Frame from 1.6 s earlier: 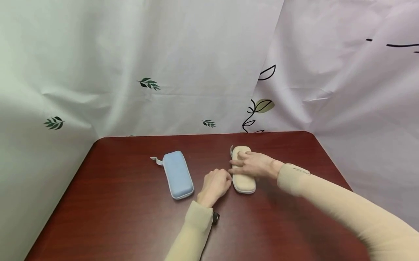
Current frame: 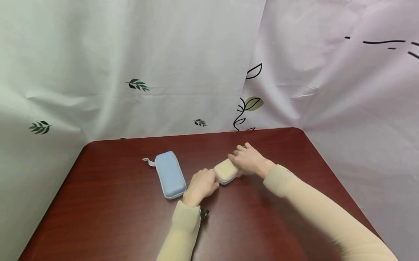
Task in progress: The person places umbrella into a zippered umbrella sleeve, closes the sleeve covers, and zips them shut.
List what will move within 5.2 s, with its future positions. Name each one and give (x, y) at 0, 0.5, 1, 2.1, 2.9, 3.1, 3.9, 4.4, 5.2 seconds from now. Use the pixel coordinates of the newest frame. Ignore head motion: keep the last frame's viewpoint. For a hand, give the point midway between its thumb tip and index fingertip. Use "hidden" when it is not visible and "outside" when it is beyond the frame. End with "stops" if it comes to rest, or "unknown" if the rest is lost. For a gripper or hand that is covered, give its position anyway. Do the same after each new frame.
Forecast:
left hand: (213, 188) (210, 187) (206, 179) (212, 181) (219, 189) (218, 189) (214, 187) (205, 187) (202, 183)
right hand: (231, 169) (234, 168) (233, 167) (230, 173) (230, 179) (230, 180) (230, 171) (224, 169) (227, 168)

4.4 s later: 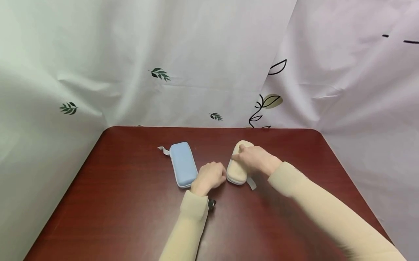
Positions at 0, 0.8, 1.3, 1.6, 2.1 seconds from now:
left hand: (218, 182) (215, 177) (217, 176) (216, 174) (221, 169)

